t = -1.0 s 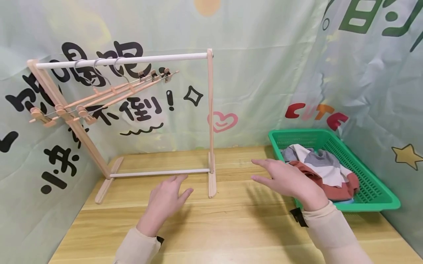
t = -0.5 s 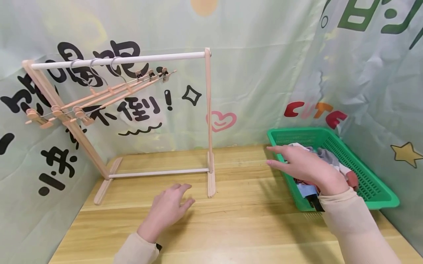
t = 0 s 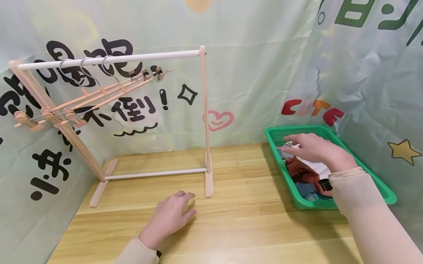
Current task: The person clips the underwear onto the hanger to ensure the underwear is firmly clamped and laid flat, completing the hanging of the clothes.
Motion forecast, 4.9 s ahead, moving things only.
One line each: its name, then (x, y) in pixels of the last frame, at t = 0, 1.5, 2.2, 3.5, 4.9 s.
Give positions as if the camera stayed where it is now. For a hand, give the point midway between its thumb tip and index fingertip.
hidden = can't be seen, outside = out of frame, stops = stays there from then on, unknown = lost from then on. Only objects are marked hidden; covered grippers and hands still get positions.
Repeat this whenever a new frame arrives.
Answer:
gray underwear with white waistband: (316, 166) (307, 158) (306, 151) (271, 126) (217, 198)
left hand: (198, 206) (202, 221) (203, 221) (212, 192) (220, 199)
right hand: (287, 147) (301, 153) (306, 132) (284, 82) (227, 205)

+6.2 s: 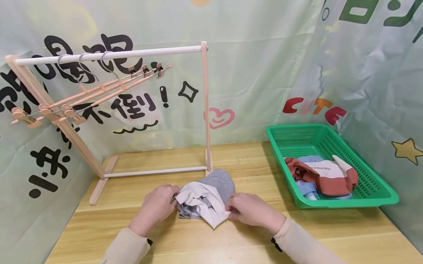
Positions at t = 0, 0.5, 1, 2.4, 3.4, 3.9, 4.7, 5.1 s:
gray underwear with white waistband: (207, 198) (209, 188) (215, 189) (245, 188) (248, 211) (249, 207) stops
left hand: (180, 201) (178, 186) (184, 183) (219, 222) (255, 184) (250, 180) stops
right hand: (234, 217) (256, 170) (266, 161) (250, 126) (278, 236) (291, 227) (278, 196) (285, 193)

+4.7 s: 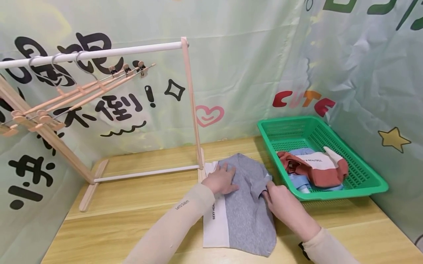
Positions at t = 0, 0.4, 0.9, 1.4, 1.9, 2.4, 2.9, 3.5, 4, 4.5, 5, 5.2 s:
left hand: (240, 178) (240, 178) (243, 177) (238, 174) (237, 175) (236, 174) (235, 175) (217, 184) (210, 175) (165, 139) (88, 119) (61, 115)
right hand: (271, 195) (277, 191) (253, 219) (258, 216) (258, 193) (253, 178) (248, 175) (231, 197) (227, 203) (216, 178) (204, 171) (202, 172)

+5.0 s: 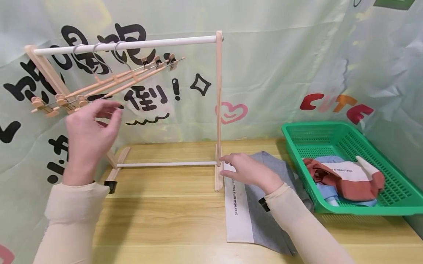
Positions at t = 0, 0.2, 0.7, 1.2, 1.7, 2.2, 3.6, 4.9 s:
wooden clip hanger: (135, 80) (135, 80) (138, 79) (140, 80) (147, 80) (153, 71) (170, 134) (214, 197)
left hand: (121, 107) (98, 101) (88, 99) (109, 103) (118, 102) (124, 96) (144, 166) (208, 227)
right hand: (223, 168) (222, 170) (221, 172) (223, 173) (226, 173) (230, 171) (253, 197) (254, 199)

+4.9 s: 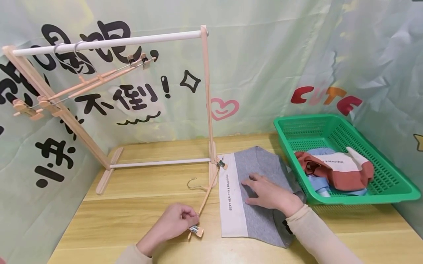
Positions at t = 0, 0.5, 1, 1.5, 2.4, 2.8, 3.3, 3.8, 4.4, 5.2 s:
left hand: (202, 224) (206, 235) (213, 243) (216, 225) (214, 226) (214, 225) (212, 230) stops
right hand: (247, 194) (247, 194) (248, 194) (238, 204) (235, 230) (237, 239) (236, 238) (235, 237) (235, 232) (236, 232)

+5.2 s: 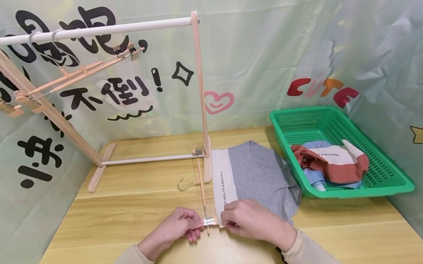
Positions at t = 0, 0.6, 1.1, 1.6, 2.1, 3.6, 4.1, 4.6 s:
gray underwear with white waistband: (252, 187) (252, 187) (251, 187) (252, 187) (251, 187) (250, 196) (249, 200) (248, 200)
wooden clip hanger: (201, 186) (202, 186) (203, 186) (204, 188) (204, 188) (204, 189) (206, 193) (207, 192)
left hand: (207, 229) (208, 229) (211, 230) (214, 232) (214, 234) (198, 154) (200, 156) (202, 154)
right hand: (231, 229) (231, 229) (229, 229) (229, 232) (229, 223) (217, 151) (218, 148) (216, 146)

